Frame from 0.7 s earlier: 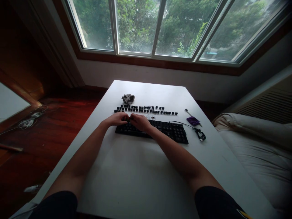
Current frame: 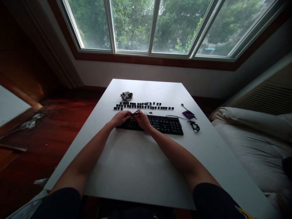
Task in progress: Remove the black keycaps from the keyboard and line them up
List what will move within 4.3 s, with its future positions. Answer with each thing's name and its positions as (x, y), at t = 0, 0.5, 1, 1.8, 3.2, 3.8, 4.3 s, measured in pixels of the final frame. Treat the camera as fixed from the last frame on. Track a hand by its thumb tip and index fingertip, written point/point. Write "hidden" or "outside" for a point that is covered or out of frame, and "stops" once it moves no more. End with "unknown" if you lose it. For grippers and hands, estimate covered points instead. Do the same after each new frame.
keycap puller: (135, 114) (138, 120) (138, 125) (142, 123) (132, 115) (136, 113) (139, 112)
black keycap: (132, 116) (134, 120) (131, 113) (126, 108) stops
left hand: (130, 117)/(132, 115) (132, 121)/(135, 120) (130, 115)/(133, 113) (125, 109)/(128, 108) (129, 119)/(131, 118) (132, 117)/(134, 117) (134, 114)/(136, 117)
right hand: (134, 115)/(135, 115) (138, 122)/(136, 122) (139, 126)/(135, 125) (140, 124)/(139, 123) (132, 117)/(132, 116) (136, 112)/(137, 113) (140, 112)/(140, 113)

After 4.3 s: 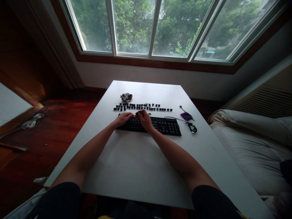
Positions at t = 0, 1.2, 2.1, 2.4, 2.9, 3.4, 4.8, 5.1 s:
keycap puller: (138, 113) (141, 114) (139, 113) (136, 112) (131, 115) (138, 114) (145, 114) (145, 114)
black keycap: (135, 116) (127, 107) hidden hidden (128, 109) stops
black keycap: hidden hidden hidden hidden hidden (136, 117) (132, 107) (132, 108)
left hand: (133, 115)/(134, 117) (127, 109)/(129, 108) (128, 110)/(130, 109) (129, 116)/(132, 116) (130, 120)/(132, 119) (133, 120)/(134, 118) (132, 110)/(133, 109) (131, 110)/(133, 109)
right hand: (138, 112)/(139, 113) (139, 117)/(139, 117) (139, 113)/(139, 114) (136, 112)/(136, 113) (132, 118)/(132, 118) (138, 113)/(139, 114) (144, 115)/(144, 116) (143, 116)/(143, 116)

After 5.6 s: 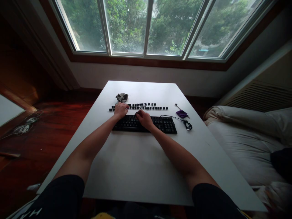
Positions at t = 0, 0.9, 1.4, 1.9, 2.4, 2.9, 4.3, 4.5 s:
keycap puller: (137, 113) (136, 114) (138, 113) (141, 112) (142, 112) (143, 113) (139, 112) (138, 112)
black keycap: hidden (134, 117) (135, 115) (137, 115) (138, 114) (132, 108) hidden hidden
left hand: (128, 110)/(129, 109) (131, 121)/(133, 119) (133, 116)/(135, 118) (135, 115)/(136, 117) (136, 116)/(138, 115) (131, 110)/(133, 108) (132, 113)/(133, 113) (132, 116)/(134, 116)
right hand: (137, 114)/(137, 115) (136, 114)/(137, 115) (137, 114)/(138, 115) (140, 114)/(141, 114) (141, 114)/(142, 114) (143, 113)/(144, 114) (140, 114)/(140, 113) (139, 113)/(139, 113)

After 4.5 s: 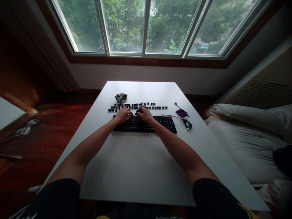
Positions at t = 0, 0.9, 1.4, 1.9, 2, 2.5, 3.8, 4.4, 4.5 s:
keycap puller: (137, 112) (136, 114) (138, 113) (143, 112) (143, 112) (144, 112) (135, 115) (141, 114) (140, 114)
black keycap: hidden (135, 118) (136, 116) (133, 109) (133, 107) (133, 108) stops
left hand: (131, 116)/(132, 116) (133, 121)/(135, 120) (134, 117)/(136, 118) (132, 110)/(135, 109) (133, 110)/(135, 108) (133, 111)/(134, 109) (132, 119)/(134, 119) (136, 121)/(137, 119) (136, 120)/(137, 119)
right hand: (138, 113)/(137, 113) (137, 115)/(137, 115) (138, 114)/(139, 114) (142, 113)/(143, 113) (143, 113)/(144, 113) (144, 113)/(145, 113) (137, 117)/(136, 117) (141, 114)/(142, 115) (141, 114)/(142, 115)

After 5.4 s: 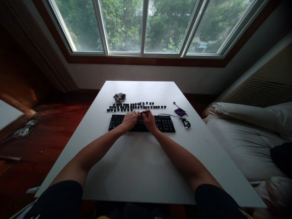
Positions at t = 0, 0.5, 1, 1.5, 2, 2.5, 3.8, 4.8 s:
keycap puller: (143, 113) (144, 112) (145, 111) (145, 112) (146, 112) (149, 113) (139, 113) (143, 113)
black keycap: (140, 114) (141, 115) (141, 114) (141, 114) (141, 114) (136, 109) hidden (135, 109)
left hand: (137, 116)/(138, 117) (138, 116)/(141, 116) (138, 115)/(141, 114) (140, 117)/(141, 112) (140, 118)/(142, 114) (136, 112)/(138, 110) (134, 119)/(136, 118) (139, 117)/(140, 118)
right hand: (142, 113)/(144, 114) (144, 112)/(145, 113) (145, 113)/(146, 113) (145, 112)/(146, 112) (148, 110)/(149, 112) (152, 109)/(153, 110) (139, 115)/(139, 115) (143, 114)/(143, 114)

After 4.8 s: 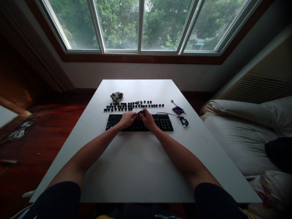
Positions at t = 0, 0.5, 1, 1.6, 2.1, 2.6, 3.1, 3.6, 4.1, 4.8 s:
black keycap: (138, 115) (137, 114) (139, 112) (136, 106) stops
left hand: (137, 116)/(138, 117) (137, 114)/(137, 116) (139, 116)/(138, 114) (135, 110)/(136, 107) (135, 109)/(136, 107) (134, 109)/(135, 107) (136, 115)/(137, 115) (137, 121)/(139, 119) (138, 121)/(139, 119) (139, 115)/(140, 116)
right hand: (140, 113)/(141, 113) (140, 114)/(140, 114) (143, 110)/(144, 111) (146, 110)/(147, 111) (146, 110)/(146, 112) (146, 110)/(146, 111) (143, 112)/(144, 112) (141, 116)/(140, 115) (141, 116)/(140, 115) (143, 112)/(144, 112)

